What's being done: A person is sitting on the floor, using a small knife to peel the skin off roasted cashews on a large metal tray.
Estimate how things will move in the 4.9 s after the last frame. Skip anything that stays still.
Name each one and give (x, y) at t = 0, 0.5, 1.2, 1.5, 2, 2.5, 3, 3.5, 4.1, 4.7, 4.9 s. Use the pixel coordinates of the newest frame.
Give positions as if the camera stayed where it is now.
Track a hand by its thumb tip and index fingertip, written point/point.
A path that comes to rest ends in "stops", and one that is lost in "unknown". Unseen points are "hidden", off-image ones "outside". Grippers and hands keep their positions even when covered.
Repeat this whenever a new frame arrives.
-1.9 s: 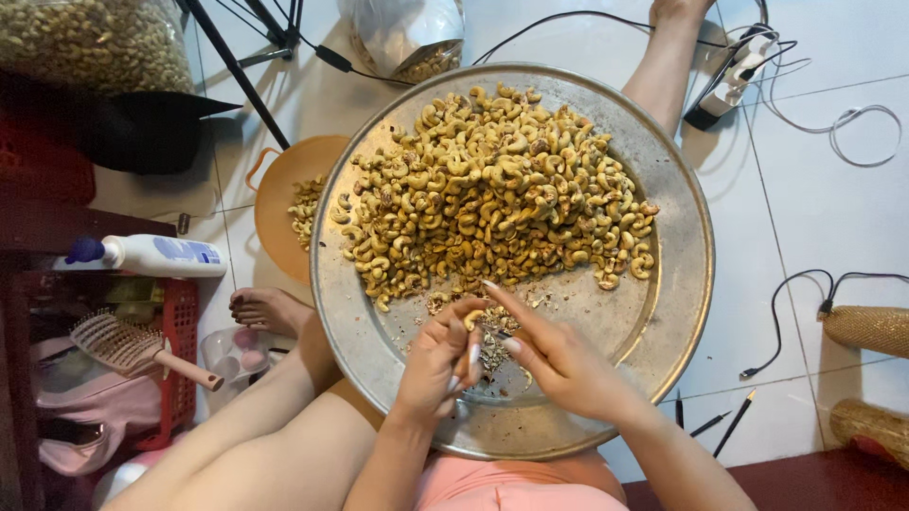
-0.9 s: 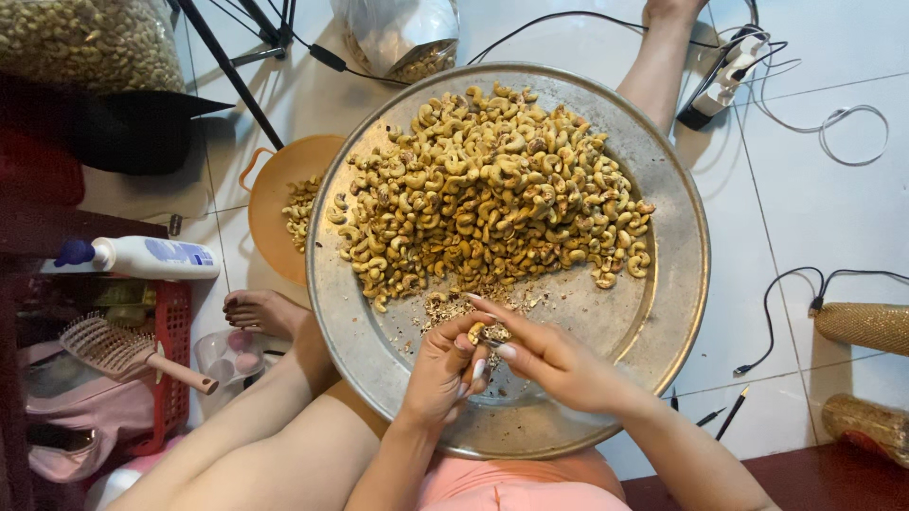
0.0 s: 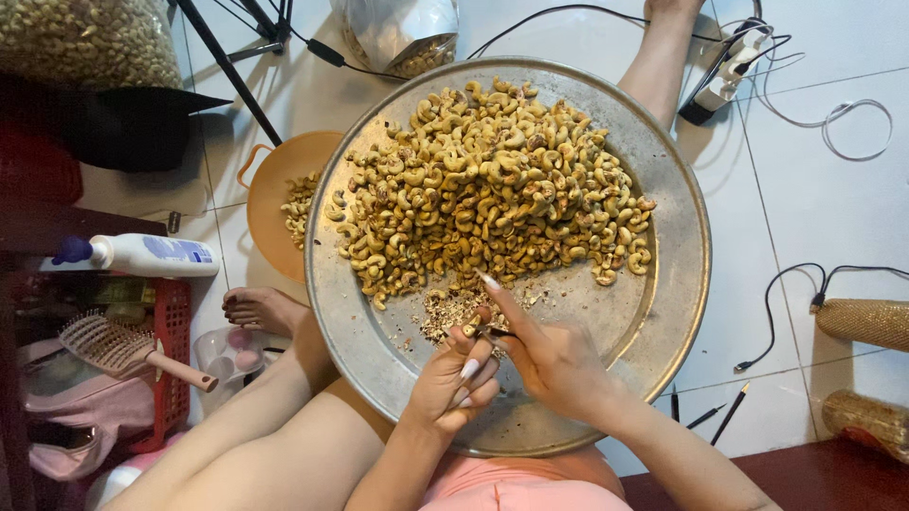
small knife: (496, 331) (516, 335) (497, 339) (489, 337) (504, 319) (510, 331) (514, 324) (492, 330) (484, 331) stops
cashew nut: hidden hidden hidden hidden hidden hidden (454, 305) (454, 313) (463, 329) stops
left hand: (460, 326)/(491, 315) (452, 318)/(476, 305) (479, 338)/(482, 317) (478, 338)/(478, 312) (390, 286)/(415, 288) (437, 287)/(439, 287) (445, 301)/(452, 298) (448, 318)/(465, 306) (465, 330)/(472, 315) stops
right hand: (504, 340)/(496, 287) (517, 339)/(517, 288) (503, 347)/(487, 292) (497, 343)/(481, 289) (518, 334)/(508, 276) (518, 343)/(507, 290) (518, 338)/(511, 280) (497, 341)/(494, 272) (495, 336)/(486, 281) (495, 338)/(484, 285) (493, 343)/(488, 289)

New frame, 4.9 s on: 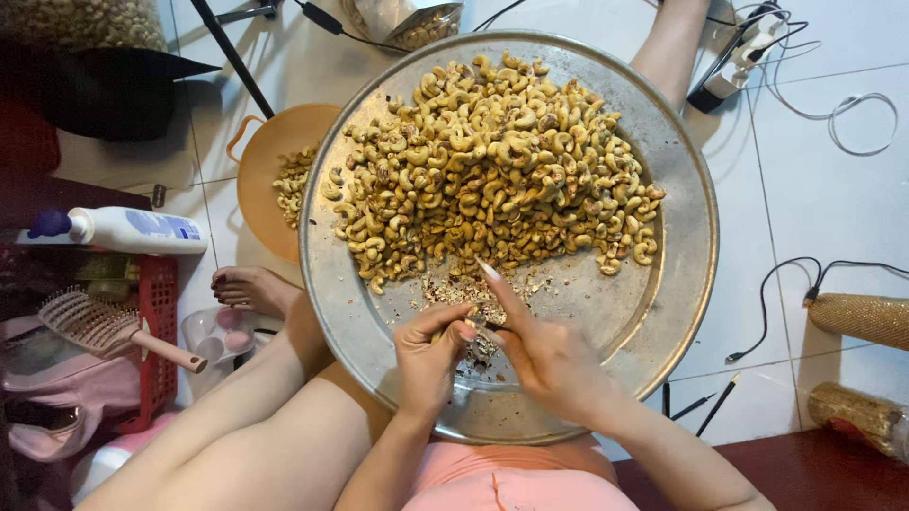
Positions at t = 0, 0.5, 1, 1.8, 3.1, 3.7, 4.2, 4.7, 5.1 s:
left hand: (472, 322)/(474, 308) (468, 322)/(470, 308) (472, 324)/(472, 311) (476, 320)/(475, 314) (471, 316)/(478, 347) (467, 317)/(475, 357) (465, 317)/(476, 357) (470, 322)/(477, 315) (470, 316)/(481, 327)
right hand: (498, 334)/(495, 278) (495, 334)/(476, 291) (508, 329)/(475, 298) (519, 332)/(477, 296) (497, 340)/(473, 289) (501, 341)/(474, 291) (501, 340)/(478, 293) (499, 342)/(472, 293) (511, 329)/(477, 293)

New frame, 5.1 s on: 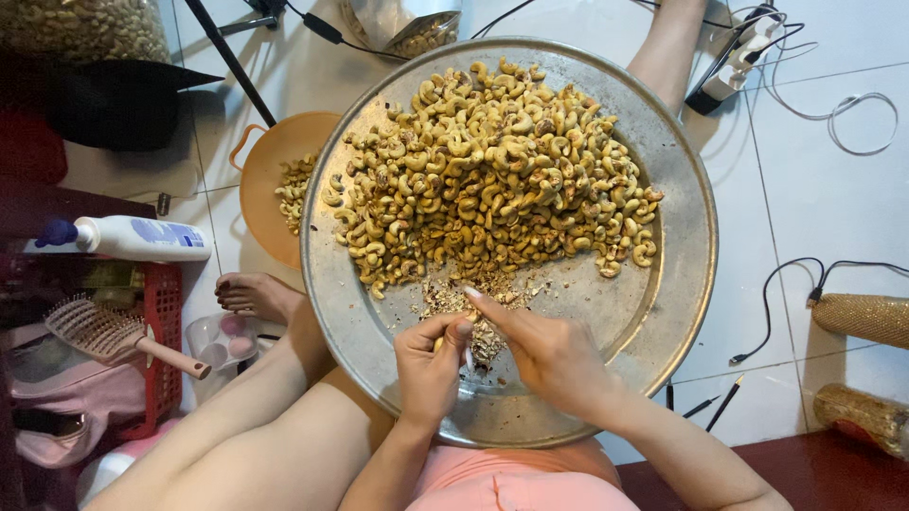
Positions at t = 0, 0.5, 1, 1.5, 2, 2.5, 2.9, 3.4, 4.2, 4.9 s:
small knife: hidden hidden hidden (492, 324) (494, 328) (498, 331) (497, 333) (499, 333) (498, 339) (497, 344)
cashew nut: (472, 319) (472, 317) (468, 302) (477, 308) (478, 312) (479, 321) (481, 329) (480, 325) (483, 329) (483, 340)
left hand: (469, 320)/(480, 330) (469, 318)/(481, 327) (468, 307)/(470, 289) (478, 318)/(478, 302) (482, 324)/(476, 318) (489, 329)/(481, 328) (490, 335)/(481, 331) (491, 335)/(481, 338) (491, 342)/(483, 338) (491, 349)/(482, 346)
right hand: (510, 332)/(476, 296) (507, 340)/(481, 295) (537, 320)/(516, 274) (504, 345)/(484, 295) (505, 346)/(483, 294) (525, 341)/(487, 300) (511, 346)/(480, 301) (519, 345)/(484, 303) (509, 354)/(477, 309) (514, 353)/(474, 313)

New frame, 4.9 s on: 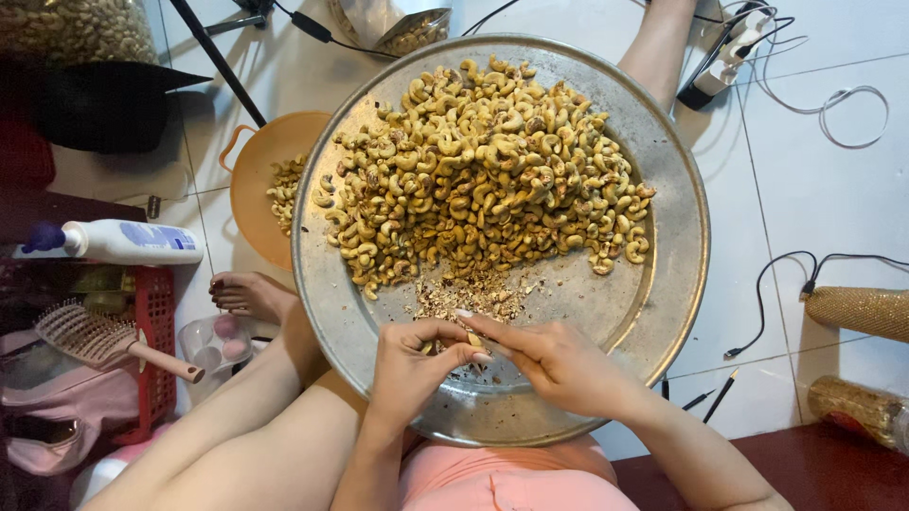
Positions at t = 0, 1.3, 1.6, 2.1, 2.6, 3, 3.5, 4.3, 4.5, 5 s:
cashew nut: hidden hidden hidden hidden hidden hidden hidden (444, 313) (447, 326) (465, 338)
left hand: (483, 350)/(474, 347) (493, 352)/(483, 347) (496, 351)/(487, 347) (343, 265)/(368, 267) (350, 226)/(343, 220) (463, 278)/(458, 268) (449, 308)/(445, 288) (446, 319)/(455, 302) (447, 336)/(463, 318) (472, 347)/(473, 337)
right hand: (506, 353)/(465, 314) (508, 354)/(466, 321) (514, 348)/(472, 320) (525, 324)/(495, 285) (535, 328)/(505, 285) (533, 340)/(499, 300) (534, 338)/(499, 300) (512, 336)/(487, 287) (509, 344)/(483, 297) (489, 360)/(463, 305)

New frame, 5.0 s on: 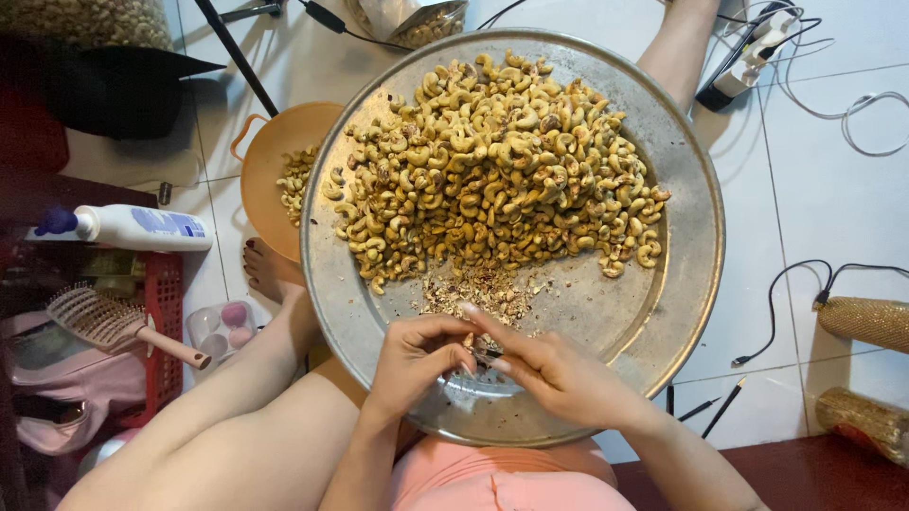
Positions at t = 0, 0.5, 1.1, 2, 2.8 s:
small knife: (484, 359) (482, 351) (480, 350) (484, 343) (487, 339)

